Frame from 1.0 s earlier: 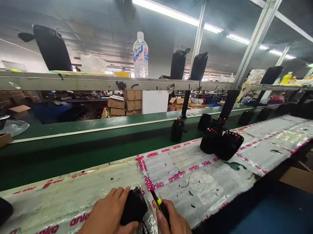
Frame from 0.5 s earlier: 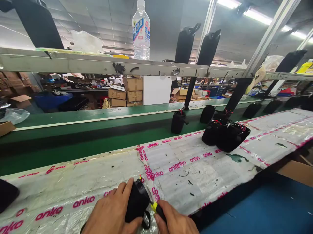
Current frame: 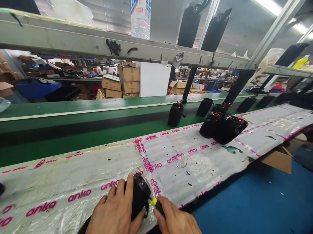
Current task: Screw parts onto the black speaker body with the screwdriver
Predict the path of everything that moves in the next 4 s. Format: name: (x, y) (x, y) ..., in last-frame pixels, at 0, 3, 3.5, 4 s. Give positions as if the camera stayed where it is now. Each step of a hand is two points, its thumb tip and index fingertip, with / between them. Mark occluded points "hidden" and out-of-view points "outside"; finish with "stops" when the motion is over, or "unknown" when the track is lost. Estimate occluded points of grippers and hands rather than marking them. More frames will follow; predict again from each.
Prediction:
black speaker body with strap: (138, 196) hidden hidden (135, 189)
yellow and black hand tool: (156, 203) (149, 193) (154, 197) (145, 189)
right hand: (158, 213)/(157, 201) (157, 204)/(155, 199) (161, 208)/(158, 199) (150, 199)/(150, 195)

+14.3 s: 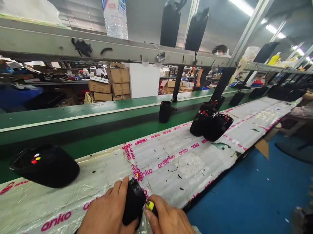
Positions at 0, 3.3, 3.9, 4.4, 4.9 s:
yellow and black hand tool: (151, 206) (143, 199) (150, 198) (147, 202) (146, 203)
left hand: (124, 212)/(128, 180) (129, 201)/(125, 177) (125, 205)/(126, 176) (129, 205)/(125, 178) (132, 204)/(127, 180)
right hand: (151, 211)/(149, 201) (148, 206)/(147, 202) (147, 200)/(148, 202) (147, 208)/(149, 208) (149, 208)/(149, 206)

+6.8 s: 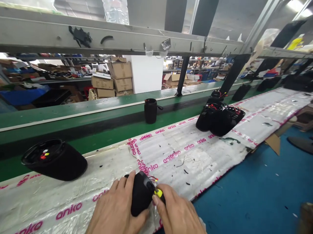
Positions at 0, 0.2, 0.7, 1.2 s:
right hand: (156, 197)/(155, 189) (158, 202)/(158, 203) (160, 204)/(161, 208) (156, 201)/(155, 197)

